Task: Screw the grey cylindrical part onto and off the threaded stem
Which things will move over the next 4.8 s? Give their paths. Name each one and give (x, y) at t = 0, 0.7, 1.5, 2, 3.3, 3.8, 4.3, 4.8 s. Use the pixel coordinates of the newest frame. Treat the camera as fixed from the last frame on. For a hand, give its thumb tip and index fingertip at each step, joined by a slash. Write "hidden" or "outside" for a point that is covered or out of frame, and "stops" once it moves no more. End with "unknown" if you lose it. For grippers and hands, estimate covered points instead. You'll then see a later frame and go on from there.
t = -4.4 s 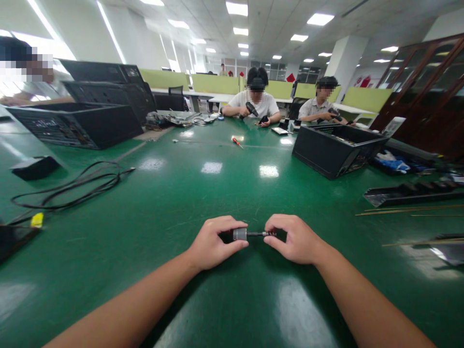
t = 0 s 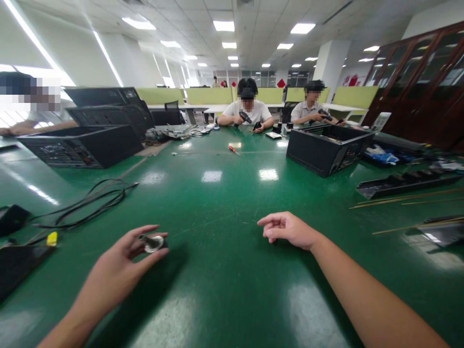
grey cylindrical part with stem: (153, 244) (243, 232) (246, 236) (246, 236) (245, 235) stops
small dark coil spring: (146, 240) (254, 230) (259, 236) (261, 236) (261, 234) (261, 233) (263, 232) (264, 229)
left hand: (168, 243)/(161, 228) (249, 239)/(249, 220) (252, 243)/(252, 233) (252, 244)/(252, 232) (251, 242)/(250, 231) (250, 241)/(249, 231) stops
right hand: (266, 235)/(258, 225) (260, 240)/(255, 223) (258, 244)/(256, 239) (258, 241)/(256, 238) (258, 240)/(257, 238) (259, 238)/(258, 236) (259, 238)/(259, 235) (261, 236)/(261, 234)

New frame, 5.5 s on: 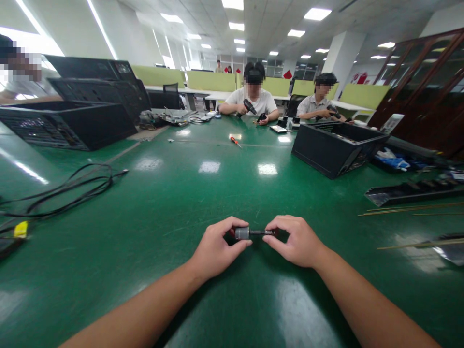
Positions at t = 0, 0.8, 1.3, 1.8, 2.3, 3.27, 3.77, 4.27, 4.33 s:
grey cylindrical part with stem: (243, 233) (243, 233) (243, 233) (242, 233) (241, 231) (134, 281) outside stops
small dark coil spring: (270, 232) (273, 232) (275, 231) (276, 230) (279, 227) (274, 231) (271, 232) (266, 265) (268, 271)
right hand: (267, 239)/(267, 236) (269, 239)/(270, 237) (270, 238)/(270, 236) (271, 238)/(271, 235) (274, 232)/(274, 232) (268, 237)/(268, 236) (264, 238)/(263, 237) (268, 273)/(262, 268) (270, 283)/(259, 273)

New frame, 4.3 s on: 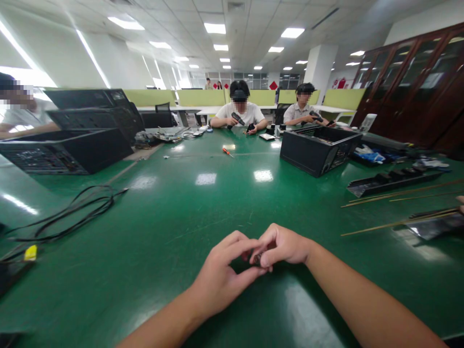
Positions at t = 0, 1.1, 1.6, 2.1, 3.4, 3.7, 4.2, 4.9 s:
grey cylindrical part with stem: hidden hidden hidden (183, 248) (237, 226) stops
small dark coil spring: hidden hidden hidden (182, 240) (247, 225) stops
right hand: (260, 268)/(252, 263) (258, 262)/(243, 250) (257, 264)/(242, 252) (257, 265)/(243, 247) (245, 225)/(247, 223) (247, 222)/(251, 227) (250, 227)/(250, 225) (246, 234)/(245, 230)

